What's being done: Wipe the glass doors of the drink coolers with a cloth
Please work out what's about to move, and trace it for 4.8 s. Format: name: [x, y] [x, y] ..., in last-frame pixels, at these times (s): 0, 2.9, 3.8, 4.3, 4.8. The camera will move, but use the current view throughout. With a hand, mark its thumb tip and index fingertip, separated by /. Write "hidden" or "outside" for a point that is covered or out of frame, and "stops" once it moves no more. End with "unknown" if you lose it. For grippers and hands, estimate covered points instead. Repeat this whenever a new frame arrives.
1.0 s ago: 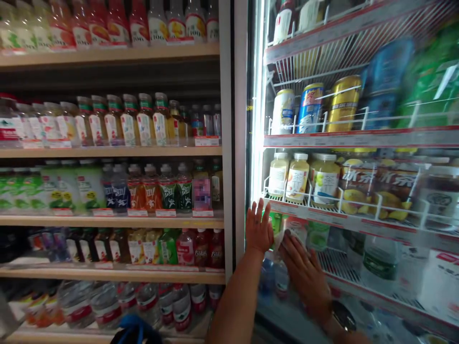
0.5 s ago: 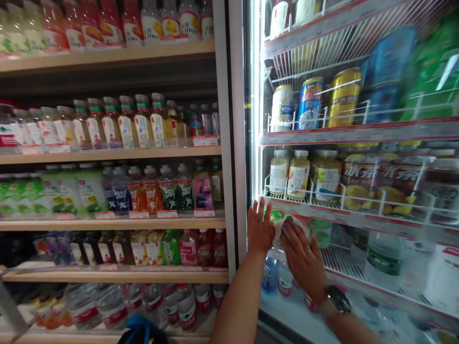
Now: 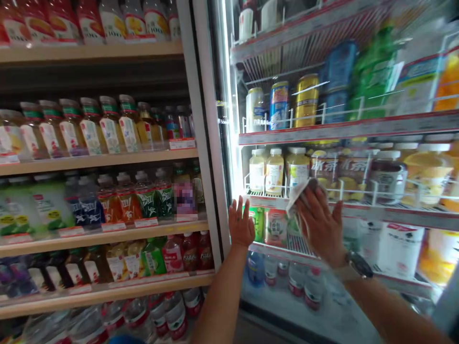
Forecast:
white cloth: [300, 196] [366, 220] [343, 239] [347, 204] [342, 223]
left hand: [249, 218]/[247, 202] [412, 261]/[408, 219] [327, 216]/[336, 196] stops
right hand: [300, 213]/[293, 196] [368, 241]/[357, 218] [341, 253]/[333, 236] [344, 221]/[336, 203] [346, 241]/[333, 223]

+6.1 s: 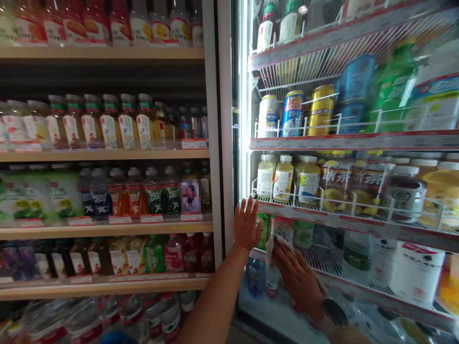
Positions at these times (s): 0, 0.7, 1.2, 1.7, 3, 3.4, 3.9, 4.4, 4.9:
white cloth: [274, 248] [268, 213] [271, 220] [274, 251] [264, 218] [252, 214] [251, 219] [249, 194] [242, 235]
left hand: [260, 221]/[257, 203] [262, 223]/[257, 203] [261, 222]/[257, 203] [260, 221]/[257, 203] [260, 241]/[251, 216] [269, 220]/[259, 201] [266, 228]/[264, 211] [258, 194]/[251, 177] [253, 236]/[245, 220]
right hand: [285, 269]/[271, 252] [270, 233]/[261, 216] [279, 240]/[266, 223] [284, 271]/[269, 253] [269, 236]/[261, 216] [284, 225]/[270, 206] [298, 226]/[290, 207] stops

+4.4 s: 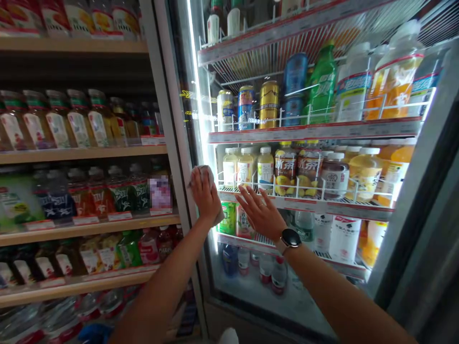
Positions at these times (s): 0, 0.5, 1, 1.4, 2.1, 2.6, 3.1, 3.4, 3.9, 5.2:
white cloth: [204, 187] [203, 225] [207, 225] [212, 195] [217, 221] [216, 214] [220, 190] [223, 194] [236, 200] [237, 205]
left hand: [213, 187]/[206, 171] [214, 225]/[205, 211] [219, 232]/[215, 219] [227, 200]/[225, 184] [231, 229]/[233, 216] [231, 221]/[233, 208] [236, 197]/[233, 181] [239, 198]/[235, 181] [251, 205]/[251, 187] [252, 213]/[252, 197]
right hand: [247, 212]/[235, 196] [247, 213]/[235, 196] [246, 213]/[234, 197] [246, 213]/[234, 198] [247, 213]/[234, 198] [247, 212]/[235, 198] [250, 209]/[239, 192] [266, 209]/[260, 190] stops

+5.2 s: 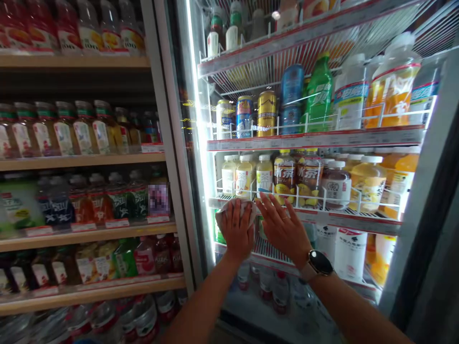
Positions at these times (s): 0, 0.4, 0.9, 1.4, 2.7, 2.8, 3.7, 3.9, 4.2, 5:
white cloth: [234, 215] [234, 218] [234, 219] [218, 192] [196, 200] [196, 208] [203, 205] [204, 220] [205, 220] [209, 236]
left hand: [249, 223]/[249, 206] [249, 225]/[250, 207] [248, 231]/[250, 214] [235, 196]/[234, 178] [207, 201]/[202, 185] [206, 207]/[202, 191] [214, 209]/[211, 194] [216, 227]/[212, 213] [217, 226]/[217, 211] [222, 242]/[220, 228]
right hand: [264, 221]/[257, 201] [264, 220]/[257, 201] [263, 220]/[257, 201] [263, 222]/[257, 202] [225, 212]/[215, 195] stops

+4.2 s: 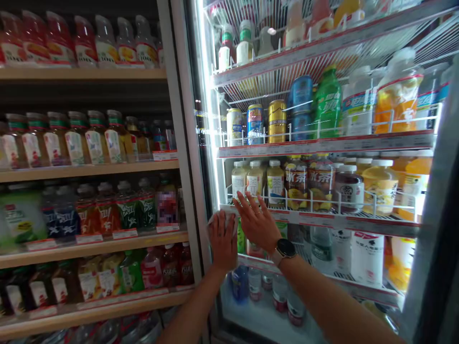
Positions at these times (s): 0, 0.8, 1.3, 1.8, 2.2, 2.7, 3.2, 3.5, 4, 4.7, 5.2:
white cloth: [221, 226] [225, 243] [222, 230] [220, 208] [220, 230] [256, 196] [261, 246] [265, 204] [264, 232] [240, 216] [211, 230]
left hand: [232, 231]/[233, 216] [237, 248]/[237, 234] [235, 237]/[233, 221] [232, 215]/[229, 199] [230, 237]/[228, 220] [271, 205]/[276, 186] [275, 256]/[284, 240] [281, 209]/[284, 190] [278, 243]/[288, 228] [259, 227]/[263, 211] [223, 232]/[219, 217]
right hand: [242, 217]/[234, 200] [242, 218]/[234, 200] [242, 218]/[234, 200] [242, 218]/[234, 200] [253, 237]/[240, 220] [294, 223]/[289, 203] [293, 224]/[289, 203] [293, 223]/[292, 200] [295, 223]/[296, 201] [267, 224]/[254, 204] [255, 217]/[249, 197]

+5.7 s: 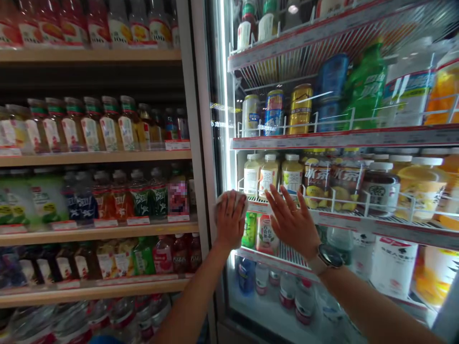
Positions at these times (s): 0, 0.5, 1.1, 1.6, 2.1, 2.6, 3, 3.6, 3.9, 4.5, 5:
white cloth: [229, 206] [227, 210] [239, 226] [246, 223] [239, 210] [243, 237] [239, 229] [240, 226] [241, 243] [236, 223] [227, 224]
left hand: [240, 216]/[242, 198] [239, 218]/[237, 201] [254, 232]/[253, 215] [261, 230]/[265, 215] [257, 217]/[259, 200] [257, 244]/[261, 231] [257, 232]/[262, 216] [259, 231]/[260, 216] [256, 248]/[260, 233] [251, 221]/[252, 205] [234, 214]/[230, 199]

